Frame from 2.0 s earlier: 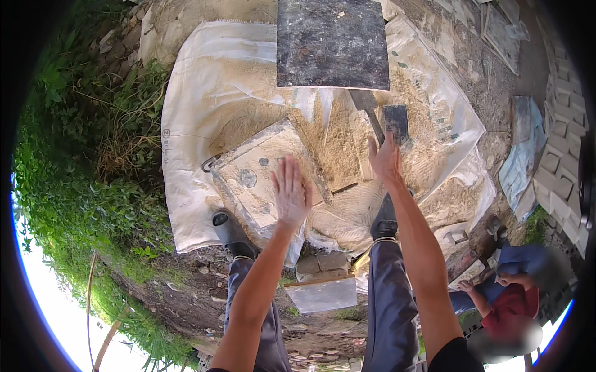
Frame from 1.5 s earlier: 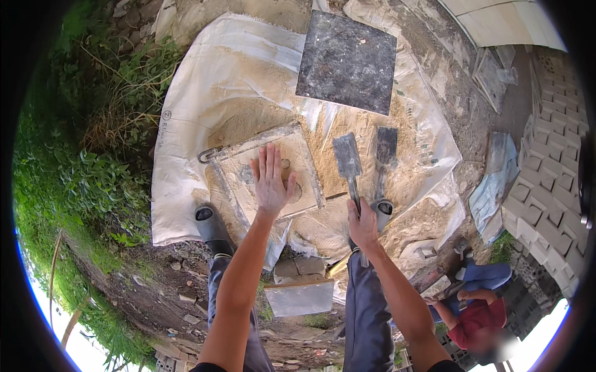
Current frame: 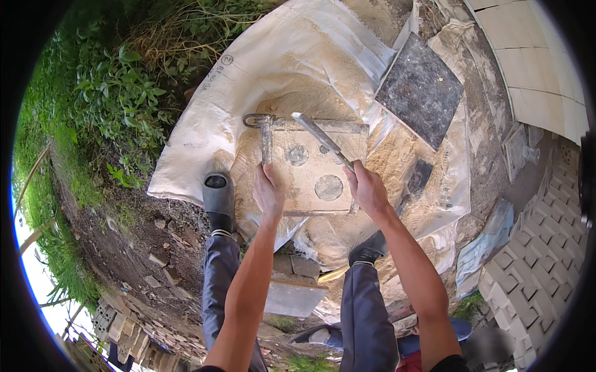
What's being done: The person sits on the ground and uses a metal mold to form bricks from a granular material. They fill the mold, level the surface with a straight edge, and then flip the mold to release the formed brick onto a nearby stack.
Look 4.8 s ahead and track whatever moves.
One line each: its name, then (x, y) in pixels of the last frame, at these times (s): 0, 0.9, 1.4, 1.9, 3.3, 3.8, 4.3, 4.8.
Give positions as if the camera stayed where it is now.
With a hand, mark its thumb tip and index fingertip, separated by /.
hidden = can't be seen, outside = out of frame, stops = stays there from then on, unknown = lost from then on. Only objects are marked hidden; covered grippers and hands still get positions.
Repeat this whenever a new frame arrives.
long-handled flat paddle: (328, 143) (326, 126) (353, 137) (355, 181) (279, 213) (323, 228) (327, 238) (330, 235)
left hand: (268, 164)/(260, 163) (269, 165)/(269, 173) (268, 165)/(268, 171) (266, 164)/(267, 171) (255, 197)/(260, 193) (298, 181)/(296, 155) (293, 178)/(291, 152) (275, 170)/(267, 151)
right hand: (344, 170)/(353, 172) (341, 154)/(352, 156) (356, 166)/(363, 167) (360, 204)/(365, 205) (308, 224)/(317, 219) (316, 247)/(319, 246) (322, 250)/(328, 248) (328, 248)/(333, 246)

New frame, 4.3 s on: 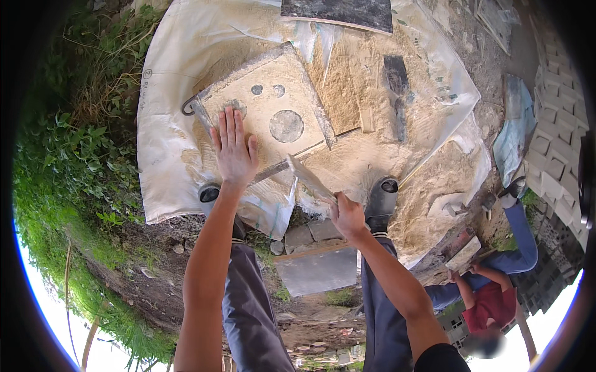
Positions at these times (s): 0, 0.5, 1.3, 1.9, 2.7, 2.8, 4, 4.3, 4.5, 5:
long-handled flat paddle: (313, 182) (316, 176) (289, 179) (314, 155) (285, 144) (283, 139) (305, 114) (331, 114) (326, 117) (320, 118)
left hand: (252, 136)/(235, 112) (233, 139)/(215, 125) (221, 127)/(209, 121) (232, 126)/(207, 113) (223, 132)/(221, 132) (223, 131)/(222, 132) (219, 130)/(205, 124) (242, 118)/(228, 98) (241, 118)/(234, 101) (233, 106)/(228, 101)
right hand: (329, 201)/(335, 197) (335, 197)/(339, 193) (309, 199)/(316, 198) (325, 185)/(334, 187) (294, 176)/(305, 179) (291, 171)/(302, 175) (309, 142)/(320, 150) (330, 140)/(339, 146) (329, 143)/(339, 149) (325, 144)/(336, 151)

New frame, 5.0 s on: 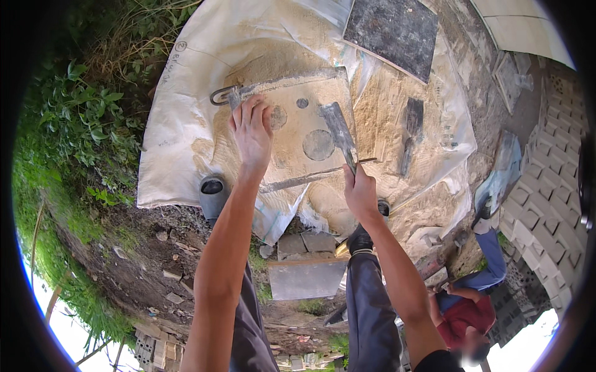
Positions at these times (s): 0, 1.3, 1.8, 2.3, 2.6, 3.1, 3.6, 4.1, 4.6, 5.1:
square metal mold filled with sand: (296, 128) (296, 128) (296, 128) (306, 135) (294, 135) (287, 136) (287, 142) (299, 126) (287, 124) (286, 125)
long-handled flat paddle: (345, 142) (391, 147) stops
left hand: (269, 111)/(266, 105) (341, 206)/(342, 201) (235, 151)/(246, 155) (252, 163)/(267, 166) (247, 159)/(261, 156) (237, 163)/(245, 158) (253, 186)/(259, 186) (356, 136)/(357, 141) (336, 142)/(331, 139) (332, 156)/(328, 150)
right hand: (347, 169)/(352, 176) (376, 179)/(373, 177) (355, 161)/(361, 152) (359, 156)/(361, 161) (345, 154)/(348, 160) (352, 119)/(343, 133) (375, 144)/(372, 143) (337, 170)/(328, 161) (339, 161)/(323, 150) (343, 172)/(325, 160)

